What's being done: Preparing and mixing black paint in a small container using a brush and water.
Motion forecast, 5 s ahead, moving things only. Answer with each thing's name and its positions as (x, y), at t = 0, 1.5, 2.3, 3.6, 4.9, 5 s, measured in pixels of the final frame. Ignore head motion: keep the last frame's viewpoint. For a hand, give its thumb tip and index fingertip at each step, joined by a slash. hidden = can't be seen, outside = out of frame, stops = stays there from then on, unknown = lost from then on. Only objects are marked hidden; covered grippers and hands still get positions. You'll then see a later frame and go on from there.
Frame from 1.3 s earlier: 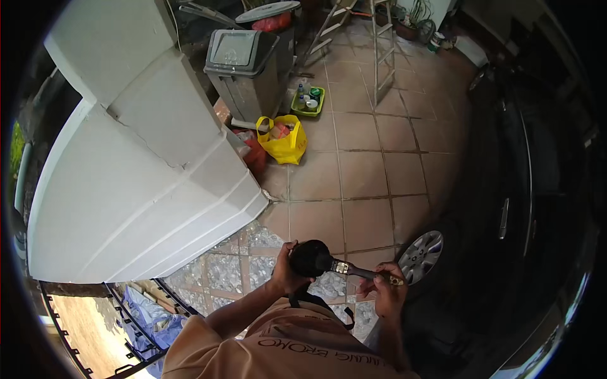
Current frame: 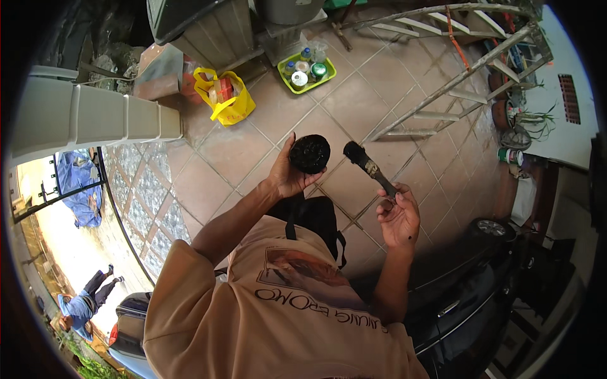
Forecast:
small black paint cup: (309, 154) (324, 103) stops
paintbrush: (372, 169) (346, 114) (339, 116) (337, 117) (343, 112) (344, 112)
left hand: (290, 133)/(319, 147) (317, 118)/(308, 112) (300, 118)/(301, 119) (312, 117)/(308, 117) (338, 123)/(322, 109) (337, 122)/(320, 108)
right hand: (402, 194)/(395, 185) (350, 121)/(347, 119) (343, 120)/(342, 116) (339, 121)/(338, 114) (347, 116)/(346, 113) (347, 116)/(347, 112)

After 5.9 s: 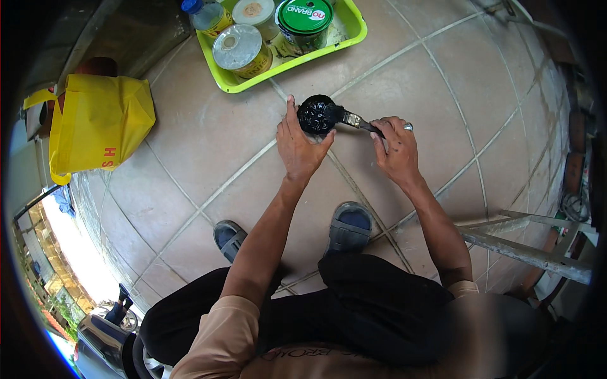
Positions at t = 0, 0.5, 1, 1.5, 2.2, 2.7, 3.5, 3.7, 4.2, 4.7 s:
paintbrush: (359, 122) (329, 111) (319, 93) (315, 86) (309, 85) (306, 79) stops
left hand: (332, 133)/(288, 97) (322, 133)/(273, 106) (318, 129)/(271, 108) (312, 132)/(277, 110) (313, 141)/(291, 119) (301, 142)/(282, 121) (295, 141)/(293, 137) (290, 134)/(290, 126) (291, 123)/(291, 114) (299, 121)/(294, 115)
right hand: (376, 135)/(376, 124) (346, 115)/(344, 110) (337, 95)/(331, 90) (334, 83)/(328, 80) (330, 79)/(306, 77) (337, 86)/(315, 80) (368, 90)/(376, 84) (350, 90)/(344, 87) (320, 78)/(316, 74) (308, 80)/(310, 78)

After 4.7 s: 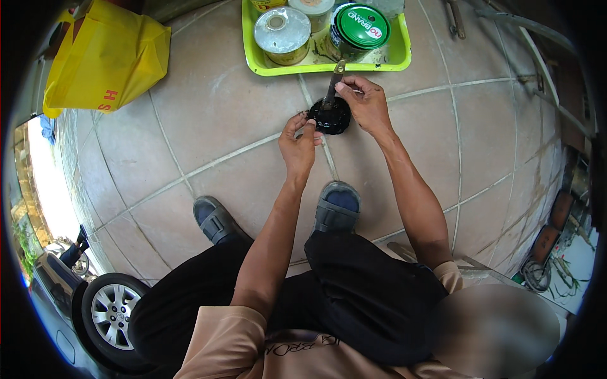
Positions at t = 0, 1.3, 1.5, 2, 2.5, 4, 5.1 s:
clear plastic bottle with yellow label: (268, 3) (268, 3) (268, 3) (268, 3) (268, 3) (299, 132) (297, 139)
blue bottle cap: hidden hidden hidden hidden hidden (327, 129) (396, 112)
left hand: (310, 120)/(307, 112) (272, 100)/(270, 100) (239, 110)/(239, 118) (235, 126)/(211, 118) (271, 16)/(207, 13) (308, 142)/(297, 105) (296, 158)/(286, 132)
right hand: (336, 86)/(337, 84) (356, 85)/(355, 82) (390, 56)/(398, 47) (363, 56)/outside (376, 46)/(395, 4) (324, 128)/(346, 123) (384, 117)/(389, 103)

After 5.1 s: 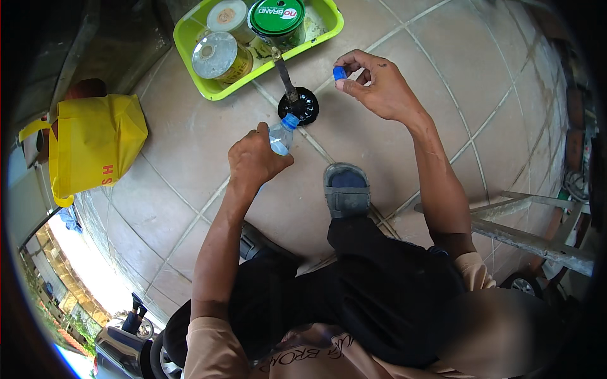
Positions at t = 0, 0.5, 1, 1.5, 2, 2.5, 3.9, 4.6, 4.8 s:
clear plastic bottle with yellow label: (276, 141) (277, 138) (277, 135) (278, 135) (279, 133) (281, 134) (257, 157) (123, 41) (156, 16)
blue bottle cap: (340, 73) (341, 71) (341, 71) (341, 72) (340, 72) (320, 99) (259, 142) (72, 42) (112, 16)
left hand: (284, 159)/(265, 139) (285, 157)/(265, 137) (286, 156)/(265, 137) (286, 157)/(264, 137) (286, 153)/(266, 131) (286, 151)/(268, 124) (267, 171)/(247, 140) (137, 25)/(105, 30) (163, 5)/(136, 9)
right hand: (339, 84)/(339, 69) (337, 84)/(337, 66) (338, 84)/(338, 66) (337, 83)/(338, 68) (336, 83)/(337, 67) (321, 108)/(317, 89) (277, 147)/(288, 128) (340, 40)/(343, 45) (349, 45)/(350, 48)

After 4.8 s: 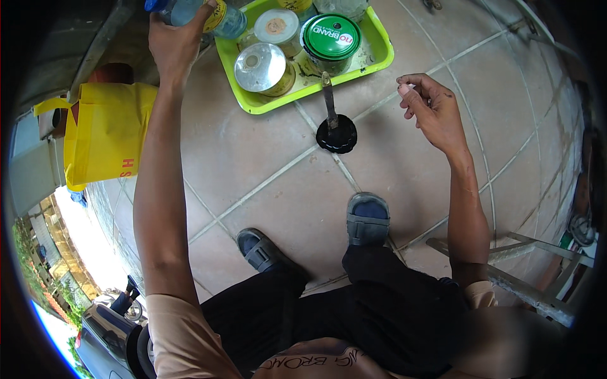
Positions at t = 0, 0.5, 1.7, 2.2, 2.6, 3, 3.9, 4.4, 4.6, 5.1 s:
paintbrush: (330, 103) (330, 103) (330, 103) (330, 103) (330, 103) (330, 100) (299, 130) (295, 131) (301, 135) (285, 140)
clear plastic bottle with yellow label: (205, 13) (228, 25) (230, 36) stops
blue bottle cap: (155, 4) (206, 15) hidden hidden hidden (203, 20) stops
green paint can lid: (331, 37) (331, 37) (327, 29) (260, 59) (254, 64) stops
left hand: (211, 1)/outside (247, 26)/(215, 17) (232, 42)/(198, 31) (226, 162)/(195, 150) (295, 151)/(287, 149) (335, 110)/(317, 104) (303, 133)/(295, 129) (302, 133)/(294, 128) (305, 138)/(297, 132) (294, 142)/(284, 138)
right hand: (400, 84)/(399, 85) (365, 64)/(374, 36) (339, 56)/(325, 23) (268, 83)/(269, 29) (324, 83)/(318, 3) (353, 65)/(372, 39) (317, 66)/(354, 25) (337, 108)/(340, 102) (337, 109)/(336, 109) (329, 82)/(369, 48)

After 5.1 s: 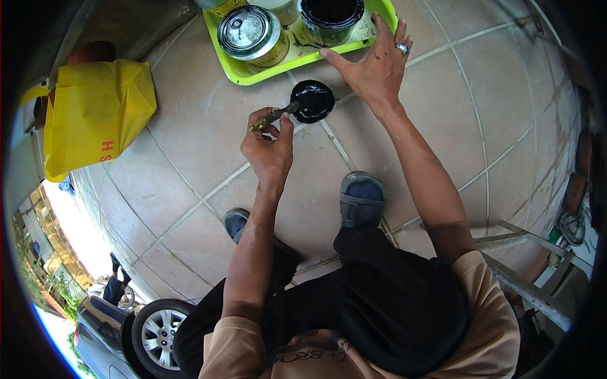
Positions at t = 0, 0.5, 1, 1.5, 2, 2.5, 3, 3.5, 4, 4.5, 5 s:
paintbrush: (278, 114) (276, 115) (271, 120) (275, 125) (267, 129) (282, 120) (287, 121) (290, 118) (283, 121) stops
can of black paint: (332, 18) (332, 13) (319, 14) (318, 23) (339, 18) (352, 11) (349, 11) (342, 12) (345, 9) (346, 10) (340, 11)
left hand: (286, 116)/(276, 111) (286, 118)/(277, 114) (284, 122)/(275, 119) (292, 125)/(283, 122) (291, 126)/(282, 122) (290, 121)/(281, 117) (287, 128)/(279, 126) (289, 127)/(281, 124) (285, 134)/(276, 131) stops
right hand: (327, 52)/(374, 19) (325, 38)/outside (341, 32)/outside (350, 26)/outside (347, 14)/outside (397, 13)/outside (371, 29)/outside (374, 33)/outside (397, 15)/outside (376, 21)/outside (367, 35)/outside

